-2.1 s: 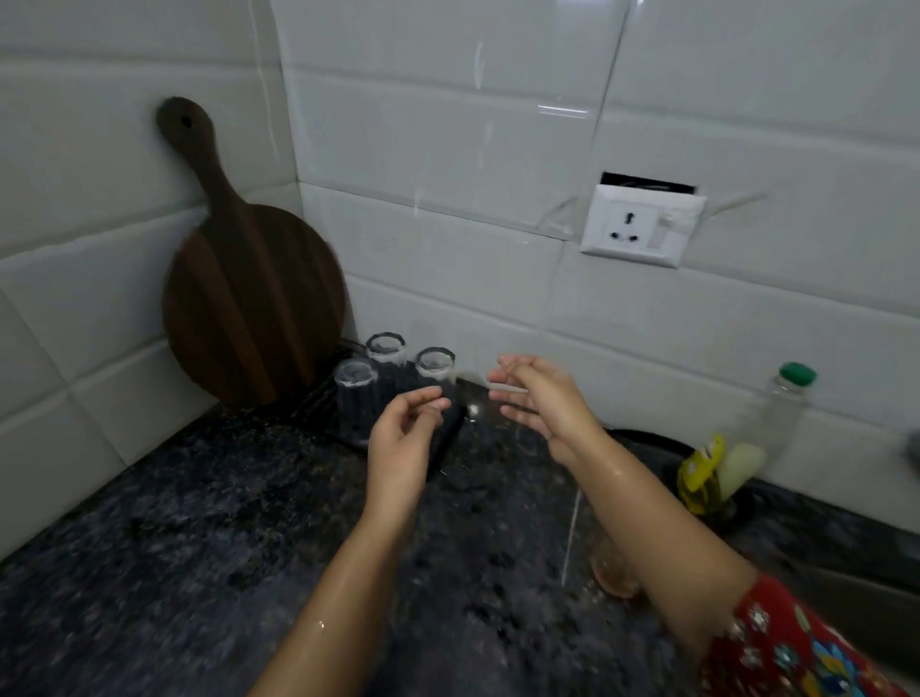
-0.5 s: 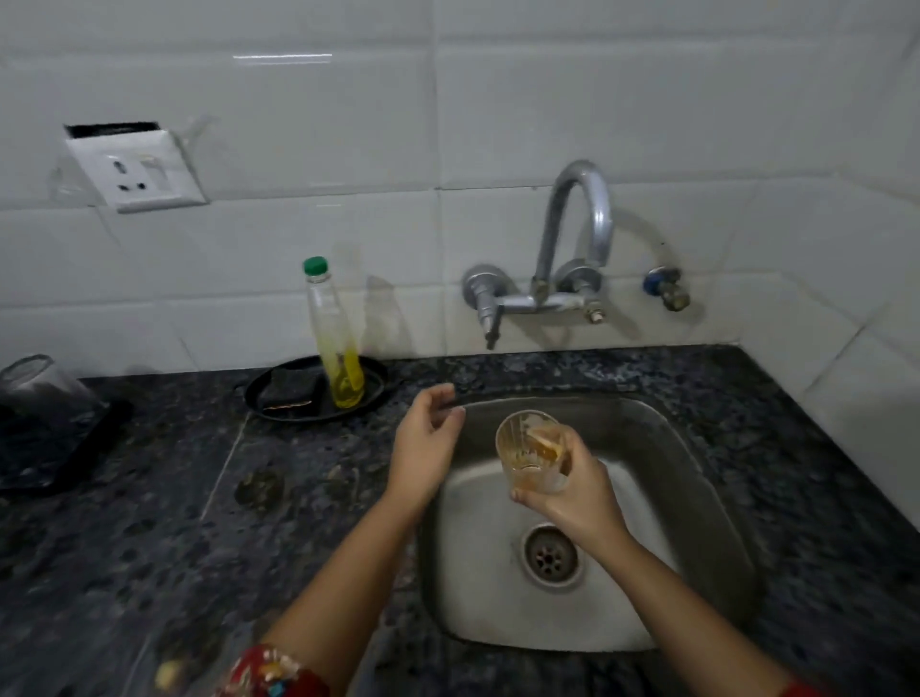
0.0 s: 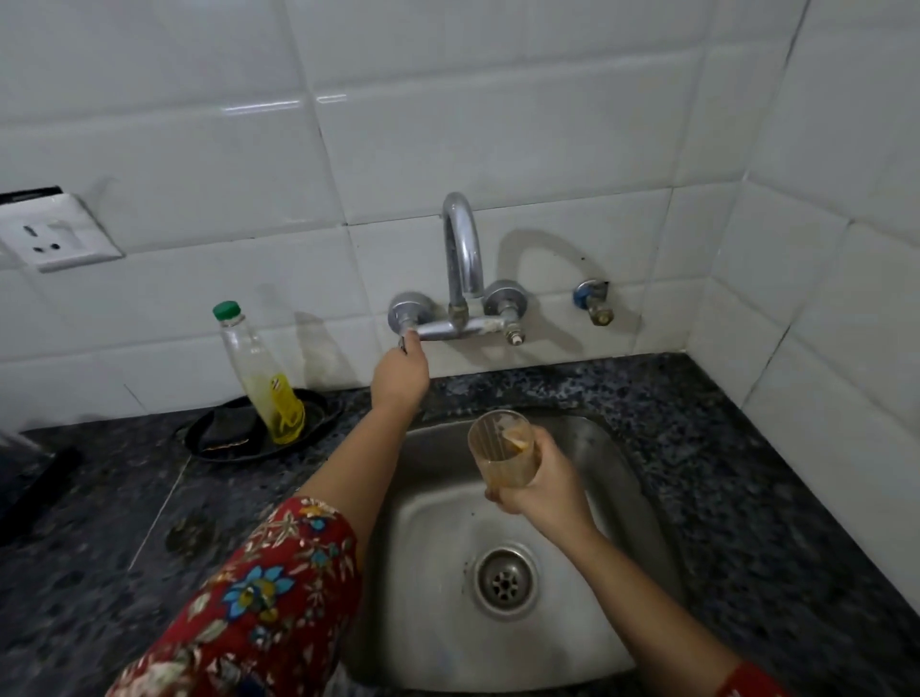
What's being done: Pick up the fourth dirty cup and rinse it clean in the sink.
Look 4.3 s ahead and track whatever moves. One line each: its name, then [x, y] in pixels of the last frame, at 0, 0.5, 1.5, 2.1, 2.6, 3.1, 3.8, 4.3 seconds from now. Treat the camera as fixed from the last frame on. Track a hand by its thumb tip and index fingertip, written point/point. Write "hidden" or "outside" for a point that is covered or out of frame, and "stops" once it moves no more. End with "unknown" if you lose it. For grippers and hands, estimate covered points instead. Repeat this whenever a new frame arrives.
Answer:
clear ribbed drinking glass: [503, 453] [488, 454] [468, 458] [475, 445] [481, 447] [471, 454] [475, 454] [483, 455]
left hand: [409, 326]/[419, 361] [421, 390]/[414, 376] [488, 492]/[485, 433] [493, 475]/[493, 434] [503, 465]/[492, 441] [490, 494]/[487, 435] [494, 496]/[493, 434] [493, 483]/[492, 442]
right hand: [479, 497]/[506, 438] [466, 487]/[490, 433] [486, 466]/[481, 466] [503, 461]/[495, 460] [497, 483]/[499, 484] [511, 458]/[506, 465] [509, 458]/[500, 463] [496, 487]/[480, 499]

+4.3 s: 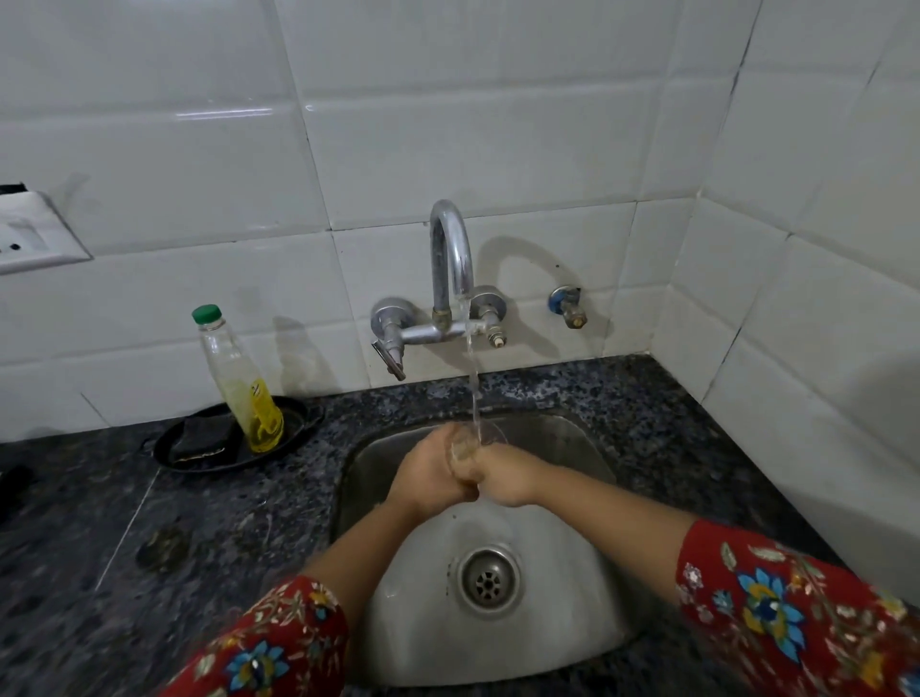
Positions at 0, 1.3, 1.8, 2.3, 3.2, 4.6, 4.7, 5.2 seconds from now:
clear ribbed drinking glass: [471, 451] [464, 454] [468, 442] [464, 442] [464, 482] [452, 454] [449, 462] [455, 463]
left hand: [482, 478]/[479, 439] [483, 479]/[484, 431] [487, 471]/[484, 429] [487, 472]/[480, 428] [454, 523]/[453, 466] [488, 453]/[483, 427] [480, 459]/[488, 436] [492, 456]/[484, 431]
right hand: [483, 483]/[468, 495] [495, 461]/[488, 466] [505, 463]/[496, 463] [485, 472]/[481, 477] [473, 501]/[446, 480] [461, 387]/[463, 418] [465, 393]/[466, 424] [456, 383]/[462, 422]

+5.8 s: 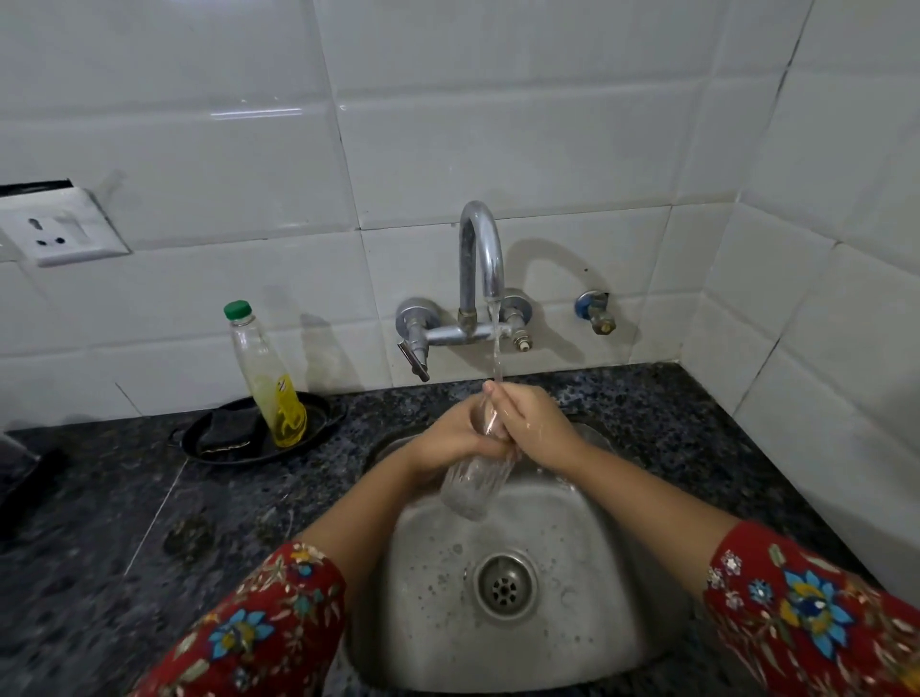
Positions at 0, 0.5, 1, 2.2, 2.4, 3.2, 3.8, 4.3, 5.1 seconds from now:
clear ribbed drinking glass: [480, 466] [453, 519] [479, 458] [492, 429] [496, 429] [489, 433] [493, 428] [504, 451] [491, 470]
left hand: [513, 457]/[514, 432] [467, 471]/[488, 500] [461, 406]/[492, 407] [495, 396]/[508, 407] [503, 391]/[513, 404] [449, 401]/[483, 423] [496, 389]/[505, 407] [512, 409]/[519, 408] [482, 415]/[461, 391]
right hand: [486, 381]/[492, 422] [480, 482]/[477, 497] [486, 459]/[472, 407] [487, 473]/[488, 468] [491, 482]/[491, 472] [475, 435]/[506, 411] [496, 475]/[519, 428] [486, 493]/[484, 477] [472, 505]/[470, 457]

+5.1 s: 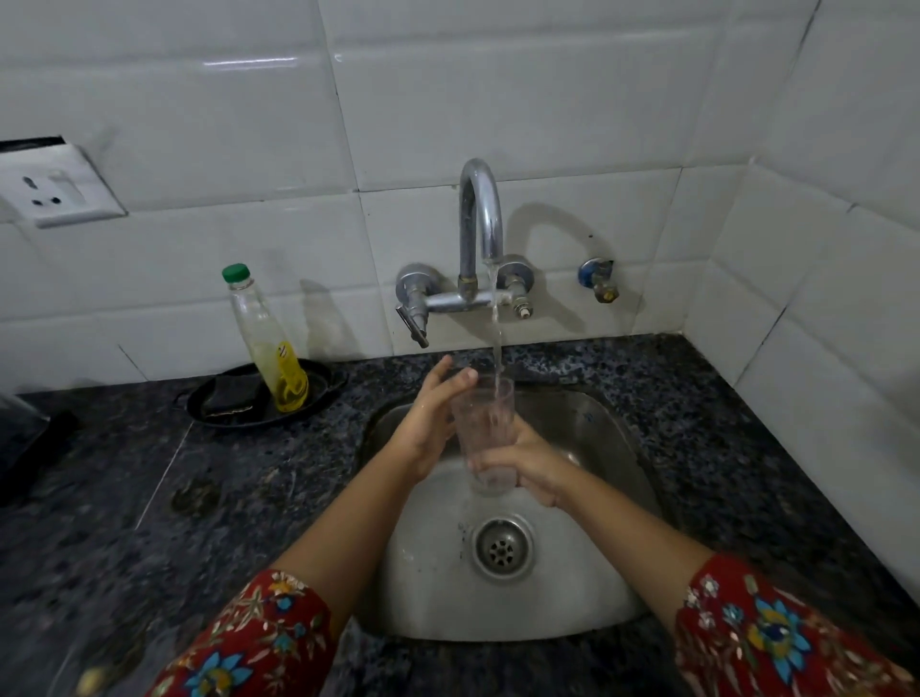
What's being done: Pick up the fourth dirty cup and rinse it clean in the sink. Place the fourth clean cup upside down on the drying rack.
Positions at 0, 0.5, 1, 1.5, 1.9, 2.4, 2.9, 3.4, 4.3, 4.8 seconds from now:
clear ribbed drinking glass: [487, 434] [504, 446] [475, 432] [488, 413] [506, 435] [490, 435] [502, 440] [529, 449] [433, 436] [59, 425]
left hand: [479, 379]/[460, 357] [498, 400]/[480, 372] [452, 433]/[498, 454] [462, 370]/[487, 396] [521, 403]/[518, 404] [443, 326]/[405, 304] [448, 338]/[422, 296] [476, 463]/[464, 434] [330, 466]/[334, 450] outside
right hand: [469, 468]/[467, 422] [481, 474]/[501, 436] [450, 416]/[478, 377] [493, 455]/[519, 400] [486, 482]/[494, 449] [468, 483]/[480, 431] [485, 482]/[512, 436] [516, 459]/[554, 398] [453, 413]/[447, 421] [70, 398]/[72, 423]

